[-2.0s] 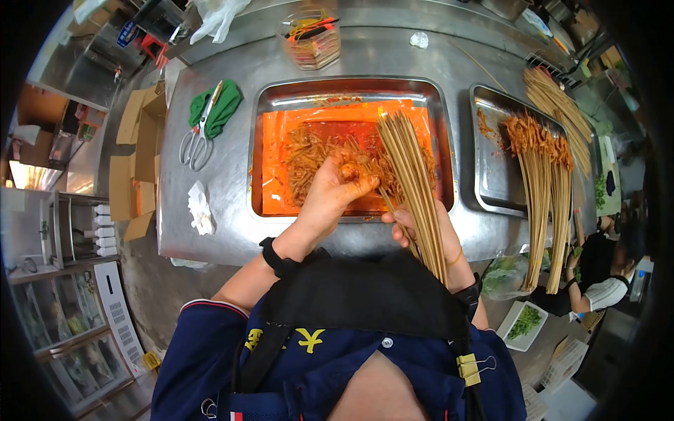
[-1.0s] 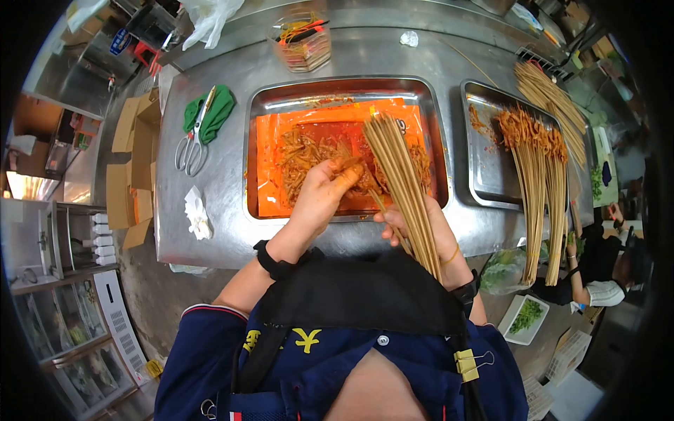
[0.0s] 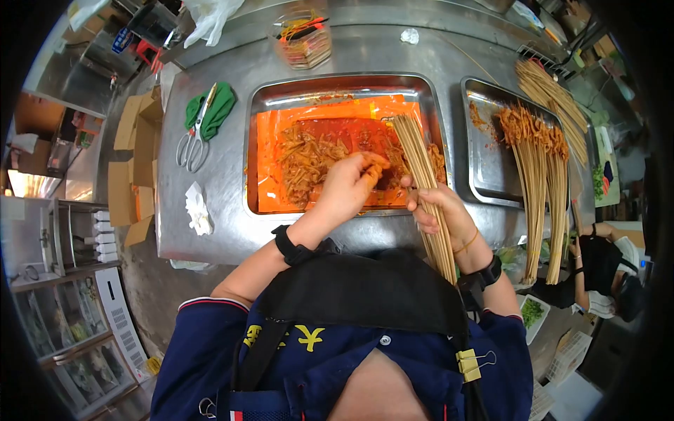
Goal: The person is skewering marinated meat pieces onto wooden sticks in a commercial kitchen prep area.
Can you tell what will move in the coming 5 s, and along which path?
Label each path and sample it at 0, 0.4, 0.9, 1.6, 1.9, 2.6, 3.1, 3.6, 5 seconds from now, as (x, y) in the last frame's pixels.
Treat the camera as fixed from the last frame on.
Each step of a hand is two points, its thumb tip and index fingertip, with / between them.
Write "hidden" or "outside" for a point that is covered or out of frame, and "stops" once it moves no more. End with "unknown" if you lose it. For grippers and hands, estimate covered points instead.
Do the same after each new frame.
bundle of wooden skewers: (428, 196) (405, 197) (398, 199) (400, 198) (402, 198) (401, 197) (401, 196) (402, 196) (431, 201)
left hand: (378, 172)/(381, 162) (376, 172)/(385, 167) (361, 160)/(372, 162) (364, 156)/(374, 166) (367, 154)/(377, 161) (365, 155)/(379, 156) (367, 154)/(379, 151) (369, 154)/(380, 151) (367, 168)/(376, 164)
right hand: (422, 192)/(405, 182) (405, 192)/(387, 196) (411, 175)/(374, 201) (407, 191)/(382, 196) (409, 197)/(383, 195) (410, 204)/(383, 192) (405, 202)/(383, 197) (402, 207)/(380, 200) (458, 196)/(376, 200)

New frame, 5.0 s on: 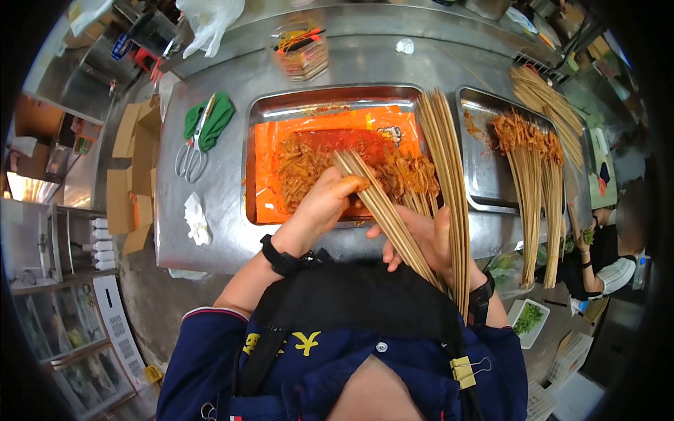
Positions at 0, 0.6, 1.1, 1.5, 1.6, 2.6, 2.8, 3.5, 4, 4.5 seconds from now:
bundle of wooden skewers: (427, 210) (401, 213) (399, 219) (404, 237) (404, 238) (406, 244) (408, 245) (410, 249) (415, 244) (409, 246)
left hand: (364, 179)/(372, 175) (358, 168)/(361, 167) (355, 169)/(359, 164) (346, 162)/(351, 160) (337, 152)/(344, 153) (345, 153)/(347, 144) (343, 155)/(349, 146) (336, 149)/(344, 147) (340, 154)/(345, 150) (342, 156)/(347, 150)
right hand: (452, 205)/(372, 211) (387, 243)/(369, 218) (379, 249)/(367, 218) (381, 256)/(367, 228) (381, 258)/(368, 232) (391, 252)/(370, 223) (392, 259)/(376, 233) (391, 255)/(376, 241) (402, 236)/(387, 244) (387, 253)/(376, 243)

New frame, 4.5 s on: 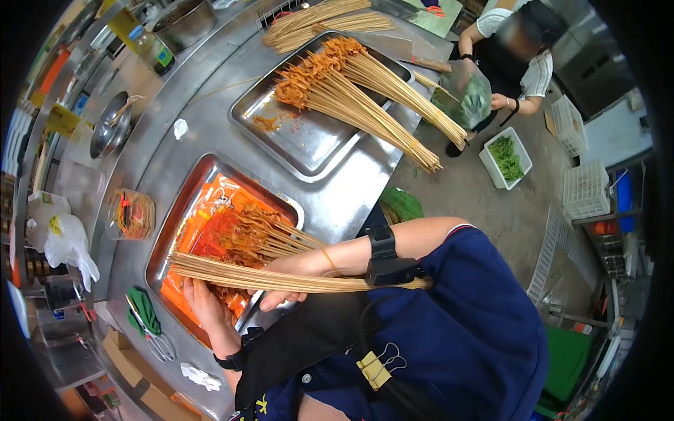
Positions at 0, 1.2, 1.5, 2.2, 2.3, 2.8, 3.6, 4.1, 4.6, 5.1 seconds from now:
bundle of wooden skewers: (279, 281) (279, 278) (297, 249) (294, 263) (290, 269) (259, 284) (254, 287) (241, 299) (234, 286) (243, 270)
single wooden skewer: hidden hidden (258, 265) (245, 278) hidden hidden hidden hidden hidden hidden
pile of marinated meat strips: (222, 295) (222, 295) (213, 277) (213, 295) (211, 299) (203, 300) (198, 299) (192, 311) (183, 312) (187, 300)
left hand: (195, 270)/(196, 261) (193, 269)/(193, 258) (193, 269)/(192, 258) (196, 287)/(194, 278) (196, 292)/(194, 283) (200, 292)/(200, 283) (197, 293)/(195, 284) (187, 302)/(187, 293) (180, 307)/(180, 300) (201, 294)/(200, 288)
right hand: (260, 308)/(261, 301) (258, 305)/(264, 301) (271, 268)/(267, 271) (264, 281)/(262, 284) (260, 290)/(261, 291) (242, 306)/(241, 306) (239, 308)/(243, 306) (223, 312)/(235, 316) (229, 304)/(233, 312) (246, 301)/(242, 301)

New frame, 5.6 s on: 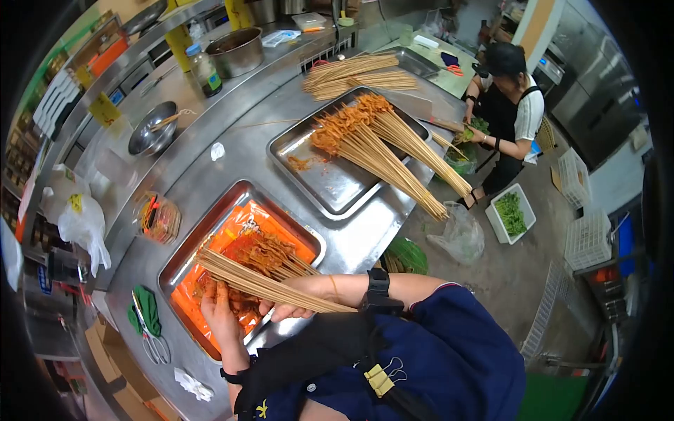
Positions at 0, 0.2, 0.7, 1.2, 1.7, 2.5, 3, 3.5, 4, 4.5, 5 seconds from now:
bundle of wooden skewers: (274, 289) (272, 295) (272, 299) (271, 296) (271, 297) (271, 293) (265, 281) (263, 283) (265, 276) (266, 277) (273, 270)
single wooden skewer: hidden hidden hidden (261, 308) (266, 310) (263, 307) (261, 306) (252, 305) (254, 296) (252, 297) (257, 287)
pile of marinated meat strips: (232, 295) (227, 300) (221, 303) (220, 301) (220, 303) (219, 297) (211, 299) (212, 305) (222, 304) (226, 300) (224, 296)
left hand: (219, 282)/(224, 277) (211, 289)/(218, 285) (212, 291)/(217, 289) (209, 293)/(210, 287) (208, 296)/(212, 288) (217, 293)/(213, 285) (221, 291)/(215, 278) (204, 297)/(202, 287) (211, 323)/(205, 318) (233, 315)/(228, 309) (221, 338)/(212, 331)
right hand: (273, 319)/(268, 314) (271, 324)/(263, 320) (271, 319)/(262, 318) (270, 314)/(260, 311) (270, 313)/(262, 310) (269, 310)/(263, 304) (266, 303)/(266, 303) (266, 307)/(266, 302) (269, 301)/(266, 294) (269, 302)/(264, 295) (273, 294)/(268, 284)

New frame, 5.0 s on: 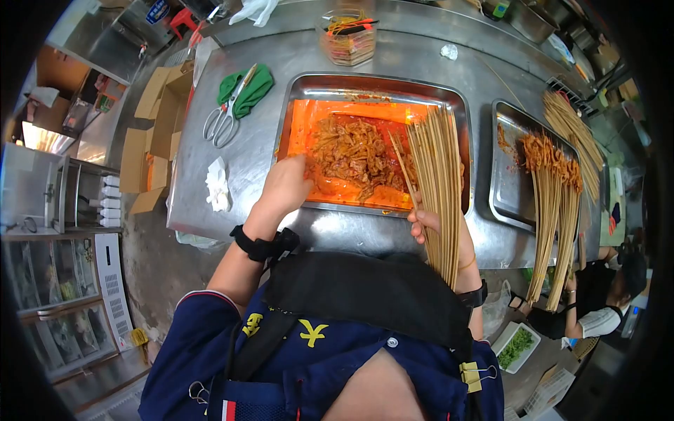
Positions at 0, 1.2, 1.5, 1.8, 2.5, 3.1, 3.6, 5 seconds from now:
pile of marinated meat strips: (352, 154) (357, 153) (358, 153) (362, 152) (363, 154) (366, 157) (369, 156) (361, 154)
left hand: (305, 181)/(303, 167) (318, 175)/(317, 161) (323, 171)/(326, 160) (324, 168)/(329, 164) (321, 127)/(331, 118) (339, 147)/(341, 133) (325, 189)/(320, 170) (316, 180)/(314, 176)

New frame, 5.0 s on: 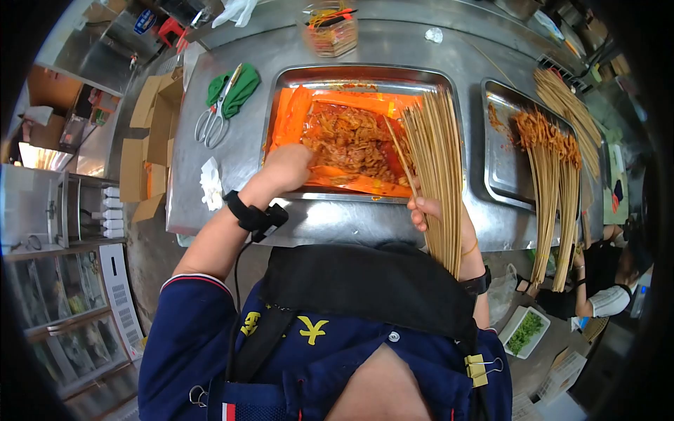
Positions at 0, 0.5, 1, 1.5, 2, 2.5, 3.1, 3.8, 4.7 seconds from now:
bundle of wooden skewers: (439, 179) (434, 177) (437, 178) (436, 178) (435, 178) (432, 178) (425, 177) stops
single wooden skewer: (408, 172) (404, 172) (407, 171) (406, 172) (405, 172) (401, 172) (394, 171) stops
pile of marinated meat strips: (349, 142) (343, 138) (340, 136) (337, 132) (341, 135) (335, 135) (334, 133) (339, 142) (340, 142)
left hand: (305, 171)/(304, 167) (336, 175)/(327, 160) (368, 167)/(368, 147) (361, 165)/(360, 158) (320, 165)/(310, 155) (338, 190)/(339, 183) (349, 184)/(355, 174) (299, 176)/(293, 160) (286, 173)/(294, 165)

